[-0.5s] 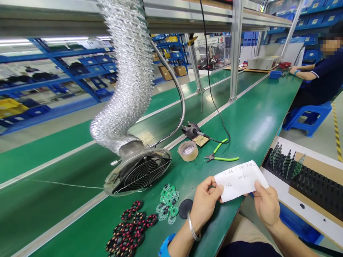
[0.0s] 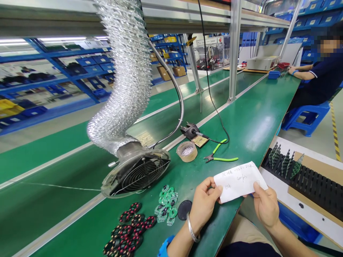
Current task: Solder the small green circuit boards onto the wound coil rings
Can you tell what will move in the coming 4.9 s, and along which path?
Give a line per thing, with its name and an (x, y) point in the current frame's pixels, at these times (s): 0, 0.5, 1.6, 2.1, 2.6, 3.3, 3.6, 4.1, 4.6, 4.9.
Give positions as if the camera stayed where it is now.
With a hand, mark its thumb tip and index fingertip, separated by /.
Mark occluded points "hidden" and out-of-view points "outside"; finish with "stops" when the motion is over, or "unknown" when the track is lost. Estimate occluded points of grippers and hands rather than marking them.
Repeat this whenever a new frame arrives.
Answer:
white paper note: (240, 182) (237, 182) (236, 184) (236, 185) (237, 186) (235, 187) (235, 189) (307, 179) (299, 174) (303, 183)
left hand: (225, 187)/(218, 190) (225, 188)/(221, 186) (224, 189)/(222, 177) (225, 188)/(221, 187) (224, 188)/(220, 188) (228, 190)/(224, 186) unknown
right hand: (253, 183)/(246, 193) (255, 178)/(251, 175) (253, 180)/(249, 181) (254, 180)/(250, 184) (254, 183)/(252, 188) (252, 183)/(249, 187) (243, 192)/(245, 195) (318, 164)/(312, 163) (313, 157)/(304, 157) (308, 192)/(305, 185)

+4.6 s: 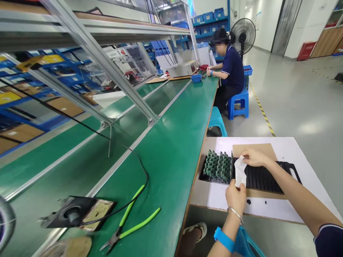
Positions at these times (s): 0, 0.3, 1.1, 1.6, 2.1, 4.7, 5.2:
white paper note: (241, 171) (244, 180) (240, 215) (254, 174) (253, 170) hidden hidden
left hand: (244, 185)/(244, 184) (254, 193)/(253, 188) (243, 205)/(244, 206) (237, 203)/(239, 209) (228, 202)/(231, 207) unknown
right hand: (243, 149)/(239, 151) (248, 191)/(246, 182) (238, 215)/(236, 203) (248, 169)/(250, 168) (243, 165)/(246, 164) unknown

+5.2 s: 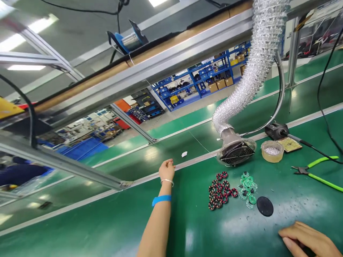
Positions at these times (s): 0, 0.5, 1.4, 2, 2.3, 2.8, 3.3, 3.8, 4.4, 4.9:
soldering iron: (297, 139) (297, 139) (308, 137) (304, 171) (286, 203) (275, 206) (275, 204) (275, 203) (276, 201) (278, 201)
red wound coil ring: (234, 193) (234, 193) (234, 193) (261, 202) (262, 200) (261, 202) (261, 202) hidden hidden (259, 201)
left hand: (175, 159)/(172, 159) (241, 203)/(244, 194) (242, 207)/(237, 189) (265, 209)/(260, 202) (267, 214)/(262, 193) (245, 202)/(252, 206) (247, 201)/(254, 210) (253, 210)/(247, 201) (255, 204)/(249, 198) (252, 204)/(252, 196)

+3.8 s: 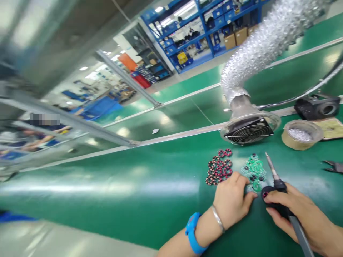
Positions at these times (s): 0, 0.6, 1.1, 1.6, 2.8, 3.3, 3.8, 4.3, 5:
soldering iron: (289, 205) (293, 207) (295, 206) (286, 204) (291, 206) (316, 211) (324, 246) (322, 244) (305, 209)
small green circuit board: hidden (258, 191) (267, 194) (265, 201) (268, 198) (268, 196) stops
left hand: (253, 195)/(249, 185) (259, 196)/(253, 187) (256, 195)/(258, 187) (264, 219)/(273, 220) (259, 195)/(262, 197) (258, 199)/(262, 199) stops

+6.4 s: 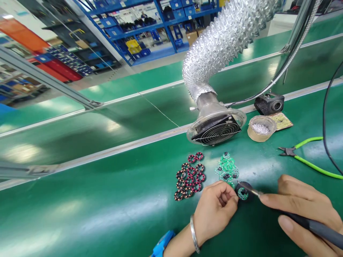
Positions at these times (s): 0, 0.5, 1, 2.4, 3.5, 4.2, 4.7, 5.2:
soldering iron: (297, 218) (293, 224) (293, 226) (261, 198) (264, 206) (290, 219) (287, 218) (291, 216)
left hand: (234, 200)/(236, 204) (234, 200)/(236, 204) (234, 200)/(236, 205) (240, 198)/(238, 191) (234, 200)/(236, 205) stops
right hand: (281, 213)/(261, 202) (277, 216)/(261, 215) (278, 218)/(262, 218) (251, 196)/(240, 193) (257, 206)/(240, 198) (276, 216)/(264, 213) (276, 216)/(262, 212) (282, 217)/(267, 208)

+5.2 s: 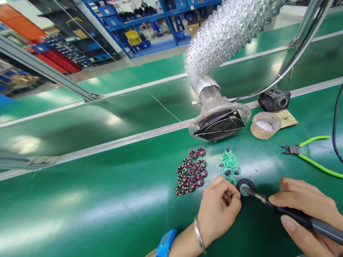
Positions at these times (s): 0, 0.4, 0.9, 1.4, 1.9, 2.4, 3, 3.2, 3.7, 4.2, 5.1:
soldering iron: (296, 215) (266, 197) (272, 192) (265, 195) (263, 195) (264, 195) (266, 192) (265, 187) (265, 192) (270, 188) (268, 192)
black round holder disc: (246, 189) (245, 189) (246, 189) (246, 189) (246, 189) (250, 193) (253, 198) (255, 200) (252, 198) (257, 197) (266, 196)
red wound coil ring: (244, 191) (244, 190) (251, 191) (245, 190) (244, 190) (244, 190) (244, 188) (244, 190) (202, 207) (202, 204) (203, 201)
small green circuit board: (244, 190) (244, 189) (251, 191) (245, 190) (244, 190) (244, 189) (244, 188) (244, 189) (202, 206) (202, 204) (203, 200)
red wound coil ring: hidden hidden hidden hidden hidden hidden hidden hidden hidden (235, 192) (247, 191)
left hand: (235, 197)/(239, 202) (234, 196)/(240, 201) (241, 193)/(246, 195) (239, 193)/(239, 194) (238, 194)/(236, 182) (239, 193)/(237, 196) (244, 197)/(247, 195) (248, 200)/(248, 197) (195, 212)/(200, 200) (226, 193)/(233, 196) (240, 192)/(244, 193)
right hand: (287, 216)/(271, 206) (252, 197)/(243, 190) (259, 196)/(250, 187) (253, 194)/(242, 185) (249, 193)/(239, 183) (249, 193)/(241, 185) (250, 192)/(243, 185) (248, 202)/(245, 183) (252, 197)/(243, 186) (258, 187)/(249, 180) (263, 192)/(251, 184)

